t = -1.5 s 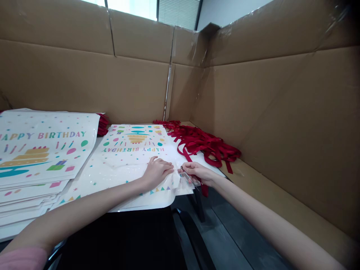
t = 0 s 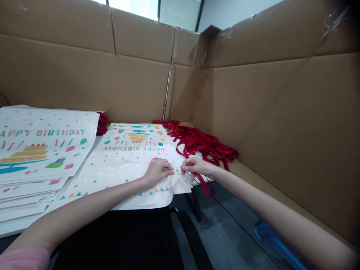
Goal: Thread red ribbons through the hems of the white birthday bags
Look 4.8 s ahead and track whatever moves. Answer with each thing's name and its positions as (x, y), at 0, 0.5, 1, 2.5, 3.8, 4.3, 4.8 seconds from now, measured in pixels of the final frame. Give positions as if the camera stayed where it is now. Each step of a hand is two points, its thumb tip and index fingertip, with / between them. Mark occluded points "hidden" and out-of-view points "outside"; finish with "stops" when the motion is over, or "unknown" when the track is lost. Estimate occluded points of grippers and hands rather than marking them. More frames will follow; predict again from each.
red ribbon: (204, 185) (202, 182) (202, 182) (193, 175) (183, 170) (190, 174) (189, 171)
thin metal threading rod: (190, 178) (187, 177) (189, 178) (262, 189) (245, 179) (262, 193) (245, 188)
left hand: (175, 172)/(174, 173) (175, 172)/(173, 173) (175, 172)/(173, 173) (174, 179)/(173, 180) (175, 179)/(177, 166) (176, 180)/(178, 168) (176, 181)/(179, 165)
right hand: (179, 169)/(184, 172) (174, 174)/(179, 170) (173, 174)/(179, 170) (180, 173)/(187, 175) (178, 174)/(182, 175) (182, 180)/(190, 176) (184, 180)/(188, 176)

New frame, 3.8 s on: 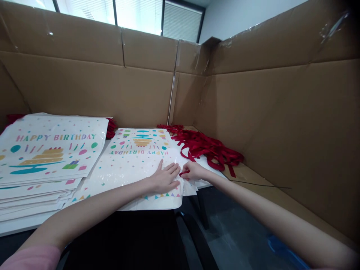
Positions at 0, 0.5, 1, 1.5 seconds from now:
red ribbon: (188, 173) (195, 177) (194, 175) (195, 177)
thin metal threading rod: (250, 183) (267, 197) (251, 192) (244, 192)
right hand: (183, 177)/(188, 178) (187, 183)/(195, 179) (189, 183)/(193, 179) (184, 174)/(191, 177)

